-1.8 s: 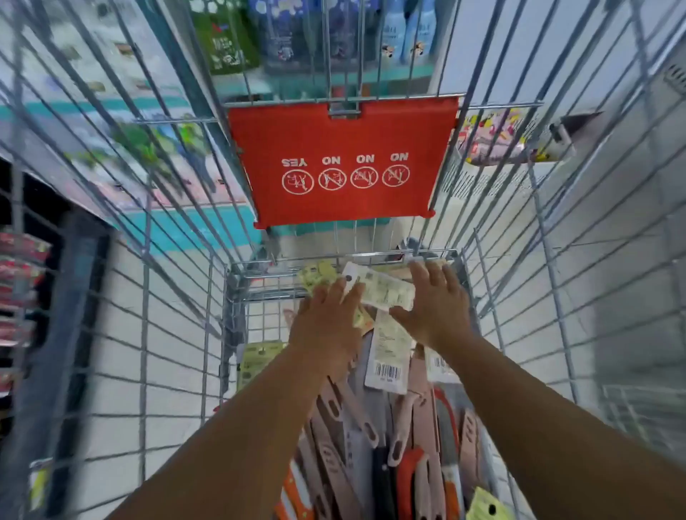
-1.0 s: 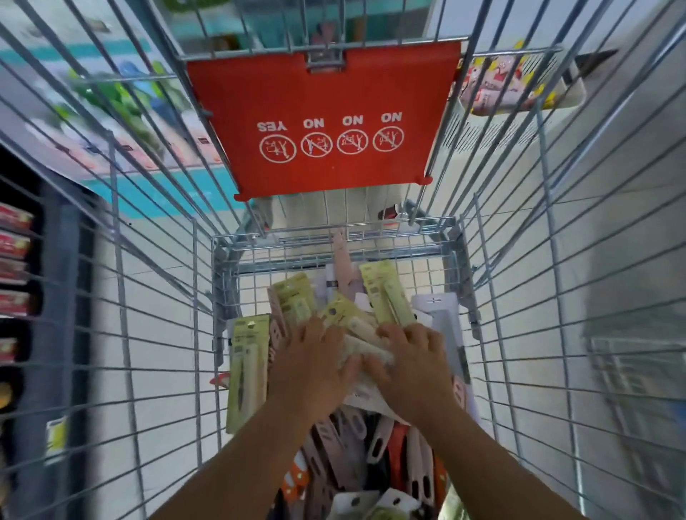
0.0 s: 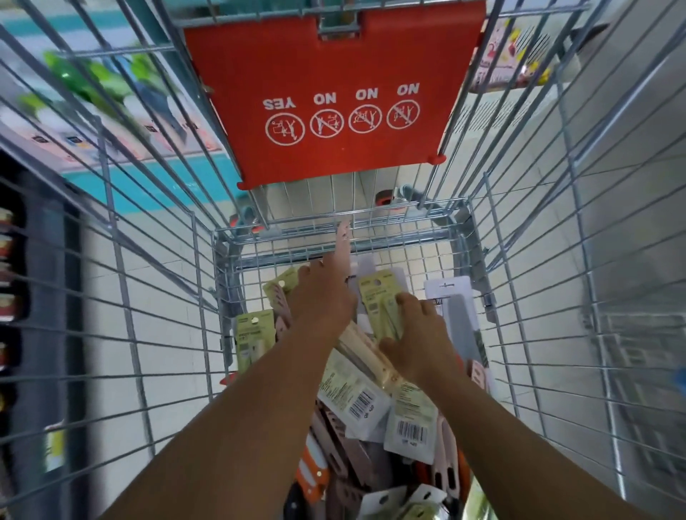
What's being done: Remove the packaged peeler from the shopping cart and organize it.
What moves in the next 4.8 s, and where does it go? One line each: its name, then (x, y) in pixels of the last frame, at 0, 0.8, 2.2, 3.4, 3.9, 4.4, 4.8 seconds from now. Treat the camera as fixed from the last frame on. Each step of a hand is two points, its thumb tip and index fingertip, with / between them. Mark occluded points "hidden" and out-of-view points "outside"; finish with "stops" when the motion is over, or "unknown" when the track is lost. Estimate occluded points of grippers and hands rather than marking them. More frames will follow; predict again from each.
yellow packaged peeler: (383, 302) (416, 312) (410, 236) hidden (412, 234) stops
packaged peeler with beige handle: (367, 357) (367, 357) (345, 282) (385, 246) (409, 231) (414, 242) (419, 262)
white-backed packaged peeler: hidden (382, 375) (382, 375) (436, 239) (414, 236) (416, 240) (414, 257)
yellow packaged peeler: (282, 289) (282, 289) (282, 289) (282, 289) (282, 289) (282, 289) (299, 298)
pink sheathed knife: (342, 252) (341, 241) hidden (264, 321) stops
left hand: (346, 279)/(332, 257) (337, 268)/(344, 269) (336, 286)/(331, 272) (394, 258)/(383, 237) (390, 226)/(408, 226) (366, 232)/(381, 214) (334, 307)/(287, 272)
right hand: (381, 339)/(399, 293) (408, 318)/(424, 300) (412, 259)/(418, 251) (472, 229)/(472, 225) (414, 270)/(413, 246) (416, 264)/(420, 218) (402, 274)/(437, 228)

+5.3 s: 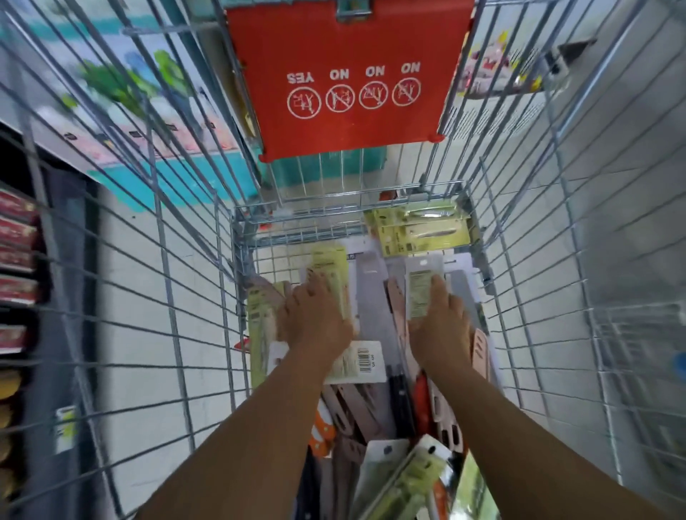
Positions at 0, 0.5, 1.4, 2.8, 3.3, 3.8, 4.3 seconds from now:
white-backed packaged peeler: (422, 289) (413, 307) (432, 265) (430, 242) stops
white-backed packaged peeler: (348, 362) (348, 362) (348, 362) (348, 362) (331, 343) (370, 301) (396, 238)
yellow packaged peeler: (330, 277) (339, 284) (356, 274) (422, 227) hidden hidden hidden
yellow packaged peeler: (263, 332) (263, 332) (263, 332) (263, 332) (279, 314) (281, 314) (338, 259)
left hand: (346, 321)/(307, 266) (354, 315)/(314, 289) (356, 317)/(317, 285) (350, 301)/(338, 268) (297, 341)/(284, 322) (300, 339)/(263, 319) (341, 297)/(318, 257)
right hand: (417, 316)/(438, 272) (416, 310)/(428, 272) (428, 263)/(441, 281) (381, 302)/(395, 258) (366, 357)/(356, 320) (416, 302)/(399, 295) (444, 235)/(428, 227)

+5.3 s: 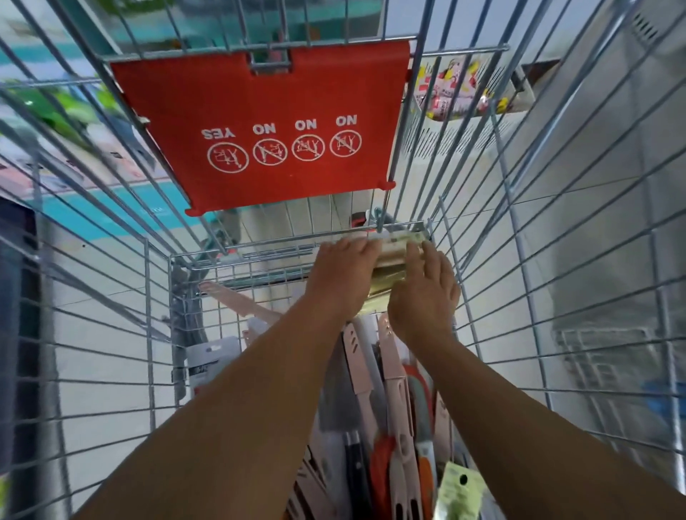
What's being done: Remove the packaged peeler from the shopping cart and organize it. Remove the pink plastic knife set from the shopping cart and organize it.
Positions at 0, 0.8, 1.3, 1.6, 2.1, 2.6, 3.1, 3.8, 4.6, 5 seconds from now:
white-backed packaged peeler: (394, 255) (374, 250) stops
pink sheathed knife: (244, 303) (244, 303) (244, 303) (244, 303) (244, 303) (244, 303) (244, 303) (244, 303) (230, 302) (225, 291)
bunch of pink sheathed knives: (311, 482) (311, 482) (253, 454) (233, 477) (237, 458) (243, 454) (224, 411) (196, 381) (210, 381) (211, 390)
left hand: (363, 265)/(380, 229) (263, 430)/(253, 383) (256, 459)/(249, 428) (242, 463)/(183, 427) (262, 460)/(275, 462) (247, 456)/(250, 442) (259, 407)/(269, 410) (215, 352)/(231, 350) (235, 375)/(237, 359) (214, 378)/(230, 370)
right hand: (405, 283)/(419, 235) (313, 412)/(319, 363) (296, 455)/(308, 420) (271, 457)/(290, 444) (278, 440)/(288, 464) (290, 408)/(287, 417) (272, 375)/(265, 383) (252, 373)/(241, 373) (280, 316)/(258, 293) (266, 292)/(253, 270)

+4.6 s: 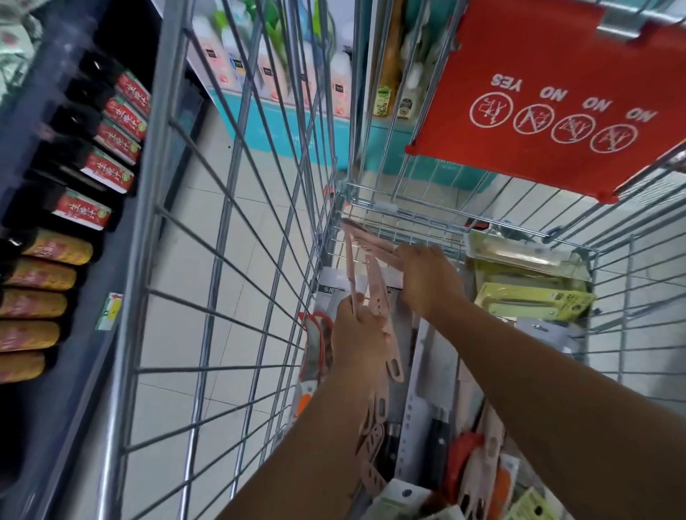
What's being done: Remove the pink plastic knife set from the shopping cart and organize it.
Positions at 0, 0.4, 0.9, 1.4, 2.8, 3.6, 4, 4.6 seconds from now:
pink sheathed knife: (377, 244) (377, 233) (396, 234) stops
bunch of pink sheathed knives: (370, 302) (370, 310) (369, 330) (364, 344) (371, 266) (396, 242) (383, 256) (388, 261)
left hand: (366, 309)/(367, 296) (350, 302)/(357, 302) (357, 374)/(344, 361) (357, 376)/(347, 375) (409, 293)/(409, 287) (401, 270)/(417, 266) (396, 318)/(378, 285) (369, 432)/(326, 376)
right hand: (414, 277)/(401, 248) (412, 250)/(406, 226) (369, 361)/(388, 345) (375, 364)/(381, 369) (409, 278)/(401, 285) (452, 241)/(437, 232) (434, 283)/(420, 252) (387, 435)/(384, 439)

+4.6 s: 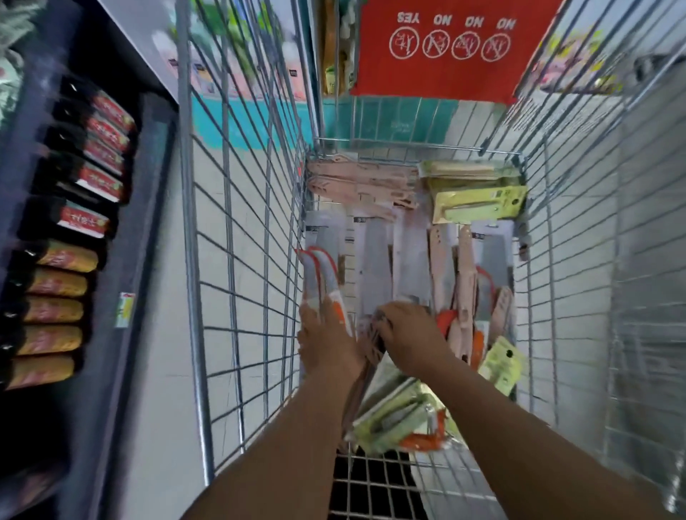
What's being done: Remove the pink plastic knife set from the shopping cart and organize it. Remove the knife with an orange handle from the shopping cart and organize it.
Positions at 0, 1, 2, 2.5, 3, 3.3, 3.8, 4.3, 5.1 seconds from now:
bunch of packaged peelers: (392, 410) (427, 398) (419, 405) (386, 359) (386, 280) (410, 217) (477, 141) (472, 161) (482, 188)
yellow-green packaged peelers: (497, 370) (476, 430) (472, 401) (420, 382) (417, 310) (440, 260) (489, 162) (516, 163) (492, 200)
left hand: (367, 322)/(324, 290) (423, 410)/(382, 354) (402, 406)/(400, 368) (384, 357)/(381, 329) (397, 295)/(395, 281) (415, 230)/(410, 218) (443, 157)/(454, 125) (498, 188)/(503, 138) (455, 215)/(454, 161)
right hand: (380, 319)/(379, 326) (475, 386)/(491, 331) (473, 397)/(474, 389) (429, 376)/(431, 379) (425, 296)/(426, 289) (439, 243)/(444, 235) (486, 157)/(483, 159) (510, 167)/(514, 166) (490, 206)/(518, 194)

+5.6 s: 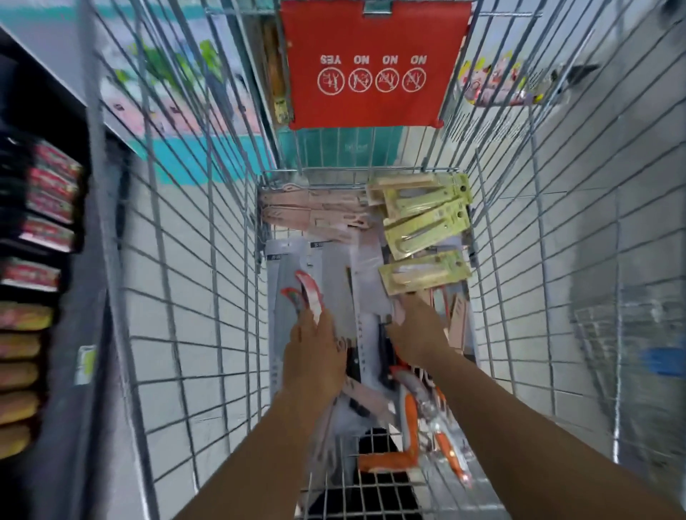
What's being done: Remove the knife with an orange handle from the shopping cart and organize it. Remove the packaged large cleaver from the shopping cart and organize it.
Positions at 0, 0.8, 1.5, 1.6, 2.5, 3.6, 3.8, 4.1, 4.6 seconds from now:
yellow-green packaged peelers: (424, 272) (410, 280) (421, 196) (424, 203) (428, 209) stops
curved knife with orange handle: (312, 300) (312, 298) (317, 318) (317, 318) (343, 318) (336, 321) stops
curved knife with orange handle: (296, 306) (297, 306) (301, 316) (301, 317) (330, 340) (342, 391) stops
pink sheathed knife: (368, 399) (368, 399) (368, 399) (368, 399) (368, 399) hidden hidden (394, 362) (378, 380)
left hand: (343, 337)/(329, 306) (354, 323)/(341, 299) (340, 341)/(305, 321) (341, 339)/(304, 322) (342, 360)/(349, 367) (349, 422)/(341, 411) (341, 415)/(334, 412) (357, 425)/(349, 425) (369, 408)/(358, 411)
right hand: (387, 323)/(389, 301) (402, 291)/(397, 256) (425, 213)/(418, 181) (415, 224)/(414, 185) (341, 347)/(343, 327) (348, 422)/(341, 388) (357, 409)/(352, 397) (382, 380)/(393, 376) (376, 414)/(394, 380)

